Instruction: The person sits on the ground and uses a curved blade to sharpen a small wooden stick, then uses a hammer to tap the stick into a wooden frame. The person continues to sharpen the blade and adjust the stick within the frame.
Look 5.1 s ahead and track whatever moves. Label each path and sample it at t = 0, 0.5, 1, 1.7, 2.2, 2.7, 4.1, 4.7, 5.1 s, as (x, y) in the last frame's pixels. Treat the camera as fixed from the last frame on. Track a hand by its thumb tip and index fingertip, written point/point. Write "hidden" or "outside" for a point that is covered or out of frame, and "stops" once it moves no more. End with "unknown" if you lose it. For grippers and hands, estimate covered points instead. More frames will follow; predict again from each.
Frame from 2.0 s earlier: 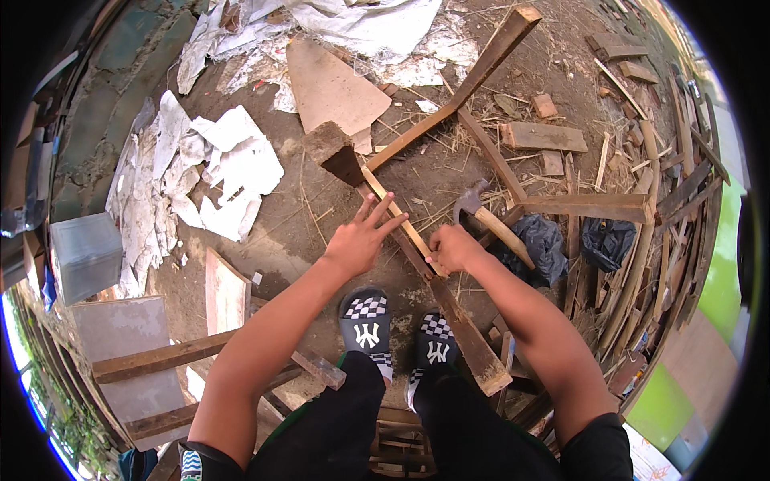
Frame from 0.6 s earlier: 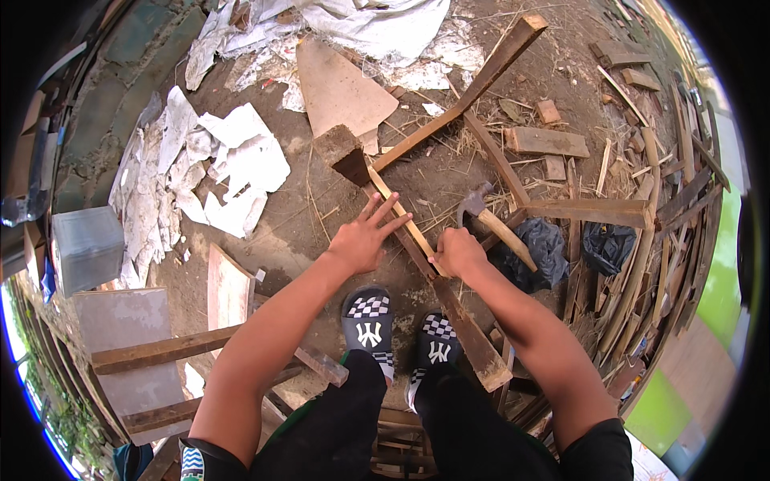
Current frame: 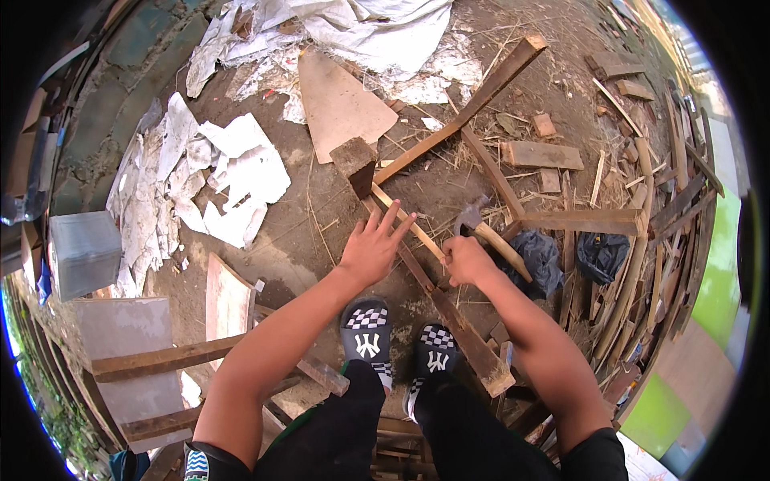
light wooden stick: (409, 224) (445, 197) (424, 175) (422, 168) stops
left hand: (391, 251)/(414, 215) (400, 252)/(413, 210) (392, 244)/(392, 205) (386, 257)/(372, 214) (383, 259)/(368, 212) (384, 253)/(371, 207) (383, 258)/(367, 211) (379, 268)/(353, 226) (377, 273)/(359, 231)
right hand: (446, 264)/(450, 265) (494, 183)/(493, 171) (461, 160)/(457, 147) (466, 163)/(466, 138) (467, 168)/(465, 138) (467, 172)/(462, 141) (474, 172)/(468, 140) (470, 212)/(466, 191) (421, 214)/(415, 185)

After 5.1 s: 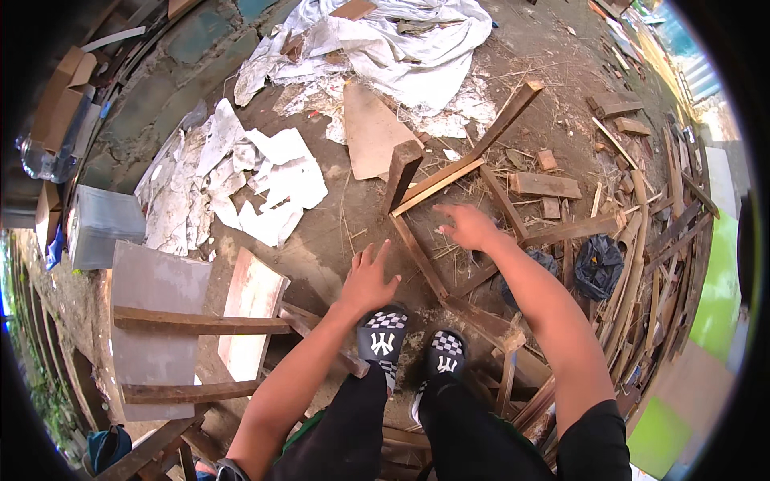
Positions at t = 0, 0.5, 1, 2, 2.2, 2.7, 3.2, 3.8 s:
light wooden stick: (438, 186) (451, 192) (426, 239) (323, 253) (329, 257) (348, 256) (357, 255) (452, 433)
small nail: hidden hidden hidden hidden (437, 231) (441, 213) (480, 186) hidden
left hand: (398, 276)/(384, 238) (404, 256)/(398, 234) (511, 296)/(546, 242) (373, 253)/(340, 259) (365, 258)/(340, 261) (381, 261)/(356, 264) (414, 258)/(364, 263) (568, 440)/(455, 419)
right hand: (439, 227)/(435, 203) (439, 196)/(441, 195) (553, 287)/(550, 260) (472, 228)/(471, 224) (449, 236)/(445, 232) (442, 236)/(440, 228) (483, 192)/(483, 182) unknown

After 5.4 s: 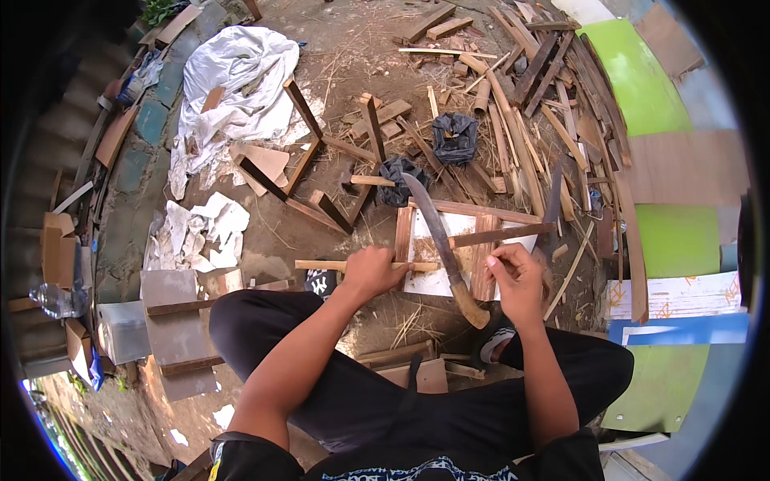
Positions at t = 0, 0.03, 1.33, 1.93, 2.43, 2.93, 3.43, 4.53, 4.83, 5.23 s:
small nail: (491, 260) (482, 263) (450, 265) (441, 261) (438, 264) (437, 262) (439, 262) (439, 267) stops
left hand: (411, 267)/(387, 267) (411, 268)/(386, 268) (413, 274)/(420, 258) (425, 273)/(432, 261) (429, 273)/(428, 267) (431, 273)/(428, 267) (434, 274)/(430, 268) stops
right hand: (490, 259)/(492, 257) (482, 263)/(484, 262) (453, 268)/(458, 264) (449, 266)/(451, 260) (446, 272)/(447, 267) stops

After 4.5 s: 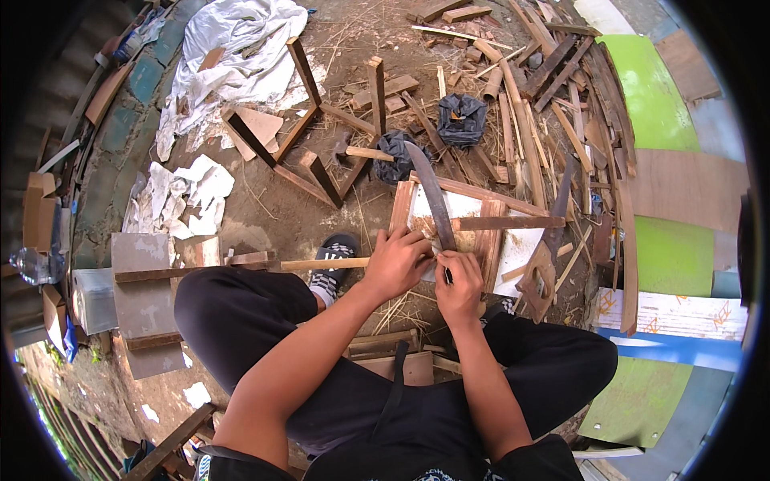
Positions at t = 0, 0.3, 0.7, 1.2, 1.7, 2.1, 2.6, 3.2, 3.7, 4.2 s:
light wooden stick: (356, 262) (356, 259) (358, 258) (358, 259) (359, 262) (358, 272) (360, 292) (361, 279) (362, 257) (357, 254)
claw hammer with wooden handle: (365, 153) (365, 153) (365, 153) (365, 153) (365, 153) (365, 153) (365, 157) (425, 144) (657, 123) (563, 297)
left hand: (427, 264)/(425, 256) (427, 264)/(428, 255) (430, 265)/(429, 256) (431, 265)/(429, 257) (433, 266)/(427, 263) (433, 277)/(431, 270) (433, 295)/(437, 279) (435, 280)/(434, 272) (433, 263)/(428, 258) (430, 259)/(423, 255)
right hand: (442, 264)/(443, 259) (439, 266)/(440, 259) (440, 267)/(441, 261) (440, 267)/(441, 262) (503, 244)/(496, 234) (446, 143)/(442, 142) (384, 169)/(388, 160) (444, 147)/(457, 153) (655, 184)/(636, 153) (546, 301)/(546, 280)

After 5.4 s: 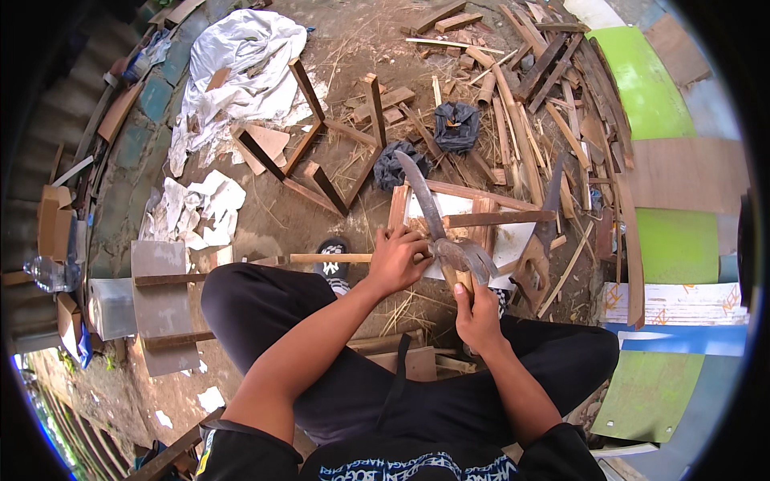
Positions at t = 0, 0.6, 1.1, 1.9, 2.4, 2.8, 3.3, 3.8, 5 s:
claw hammer with wooden handle: (463, 285) (464, 285) (463, 285) (462, 283) (458, 284) (463, 284) (457, 286) (464, 283) (448, 291)
left hand: (428, 262)/(422, 257) (428, 262)/(421, 256) (428, 264)/(423, 257) (428, 264)/(422, 257) (425, 264)/(421, 258) (427, 263)/(421, 258) (426, 264)/(420, 259) (427, 264)/(423, 256) (402, 242)/(401, 237)
right hand: (459, 285)/(463, 273) (455, 288)/(464, 264) (456, 288)/(463, 265) (456, 289)/(463, 265) (454, 284)/(457, 282) (456, 288)/(461, 274) (451, 290)/(456, 266) (456, 289)/(463, 268) (444, 287)/(442, 271)

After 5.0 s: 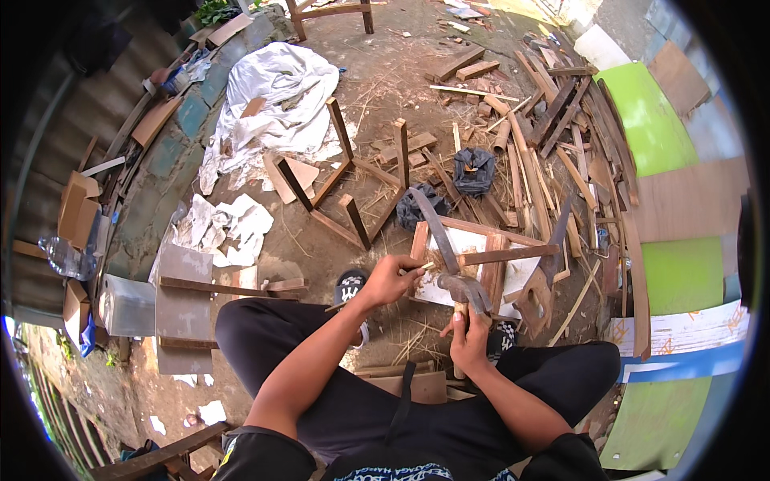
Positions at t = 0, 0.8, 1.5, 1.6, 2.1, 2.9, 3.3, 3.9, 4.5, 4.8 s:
light wooden stick: (380, 287) (375, 279) (372, 281) (369, 282) (371, 283) (369, 282) (368, 283) (368, 282) (370, 281) (368, 275)
claw hammer with wooden handle: (462, 315) (472, 309) (465, 313) (460, 310) (469, 313) (458, 313) (461, 315) (459, 314) (466, 314) (479, 307)
left hand: (421, 272)/(421, 269) (428, 291)/(436, 281) (429, 288)/(432, 282) (427, 289)/(430, 283) (428, 289)/(434, 283) (424, 290)/(430, 285) (426, 289)/(430, 283) (426, 290)/(431, 283) (427, 288)/(432, 280) (429, 282)/(428, 274)
right hand: (458, 314)/(457, 300) (467, 307)/(466, 308) (457, 312)/(459, 303) (456, 310)/(458, 308) (460, 314)/(462, 302) (452, 314)/(458, 298) (456, 315)/(461, 302) (452, 316)/(463, 301) (459, 314)/(461, 307) (474, 306)/(470, 301)

